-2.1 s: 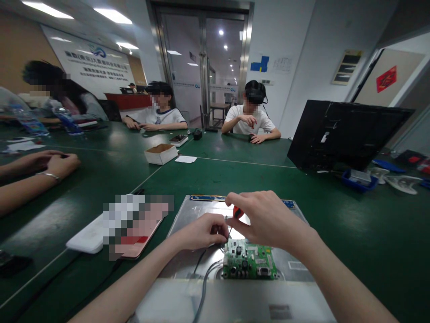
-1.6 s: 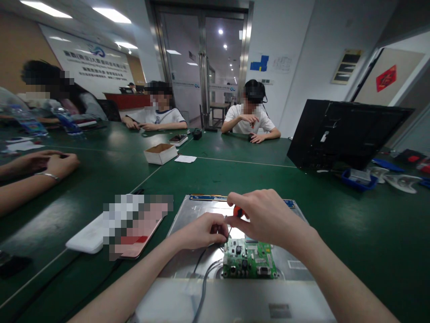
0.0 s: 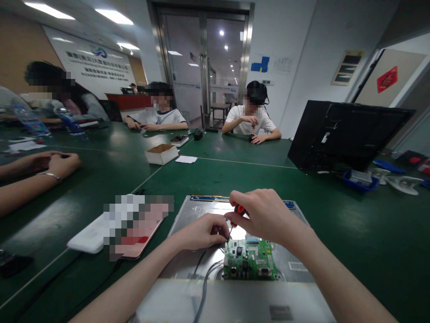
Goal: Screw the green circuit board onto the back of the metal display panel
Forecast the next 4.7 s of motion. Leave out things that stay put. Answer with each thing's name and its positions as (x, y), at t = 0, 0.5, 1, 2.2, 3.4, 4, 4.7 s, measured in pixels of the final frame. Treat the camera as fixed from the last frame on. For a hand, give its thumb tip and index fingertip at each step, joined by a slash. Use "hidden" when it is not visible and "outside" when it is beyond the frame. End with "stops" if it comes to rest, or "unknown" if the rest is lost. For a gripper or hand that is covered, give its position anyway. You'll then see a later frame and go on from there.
right hand: (231, 215)/(237, 211) (235, 219)/(231, 211) (234, 220)/(230, 212) (240, 220)/(230, 214) (236, 218)/(230, 209) (234, 218)/(231, 210) (229, 217)/(235, 211)

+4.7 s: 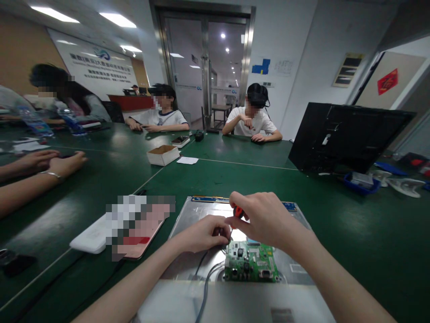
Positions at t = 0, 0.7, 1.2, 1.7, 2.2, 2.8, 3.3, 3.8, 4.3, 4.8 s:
orange and black screwdriver: (239, 213) (241, 210) (245, 206) (253, 201) (252, 202) (261, 199) (262, 201) stops
small dark screw: hidden hidden hidden (225, 222) (225, 222) (224, 221) (230, 248) hidden hidden hidden
left hand: (226, 245)/(229, 242) (226, 245)/(228, 243) (225, 244)/(228, 241) (221, 218)/(222, 220) (220, 225)/(223, 228) (221, 223)/(221, 225) (230, 250)/(230, 250) (230, 282)/(231, 279) (235, 290)/(233, 286) (232, 288)/(232, 285)
right hand: (231, 219)/(236, 213) (235, 215)/(235, 208) (238, 211)/(240, 204) (244, 203)/(248, 199) (244, 205)/(247, 199) (252, 201)/(255, 196) (253, 203)/(255, 198) (251, 207)/(254, 201) stops

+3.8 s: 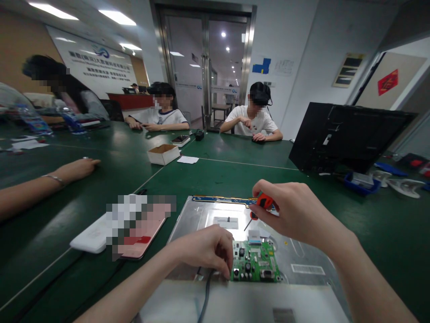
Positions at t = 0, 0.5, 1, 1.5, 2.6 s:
orange and black screwdriver: (263, 204) (263, 203) (263, 204) (262, 210) (239, 241)
left hand: (232, 281)/(233, 279) (237, 290)/(234, 286) (234, 287)/(234, 284) (236, 293)/(232, 282) (229, 286)/(230, 276)
right hand: (253, 207)/(256, 201) (253, 207)/(255, 200) (253, 208)/(256, 201) (251, 216)/(252, 208) (232, 249)/(236, 245)

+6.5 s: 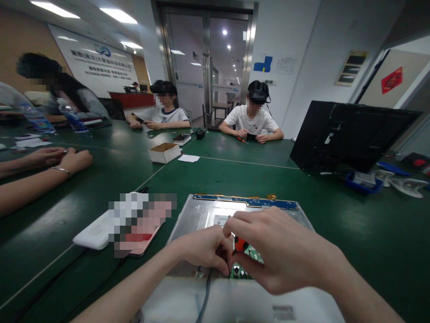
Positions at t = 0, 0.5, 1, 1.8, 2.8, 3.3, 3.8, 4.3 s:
right hand: (239, 260)/(240, 251) (237, 258)/(239, 250) (234, 256)/(238, 248) (234, 266)/(239, 254) (236, 258)/(238, 248) (235, 250)/(238, 245) (233, 256)/(239, 249) (233, 256)/(240, 250)

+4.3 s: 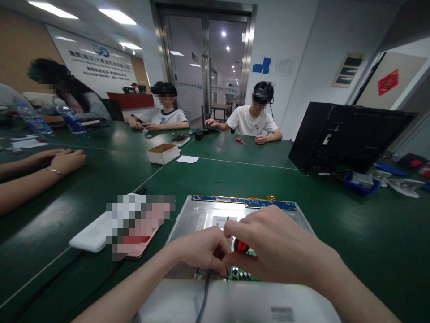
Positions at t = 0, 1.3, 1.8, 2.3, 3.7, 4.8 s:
right hand: (231, 258)/(238, 251) (238, 262)/(238, 257) (235, 256)/(238, 254) (232, 257)/(238, 253) (235, 267)/(232, 258) (235, 258)/(238, 256)

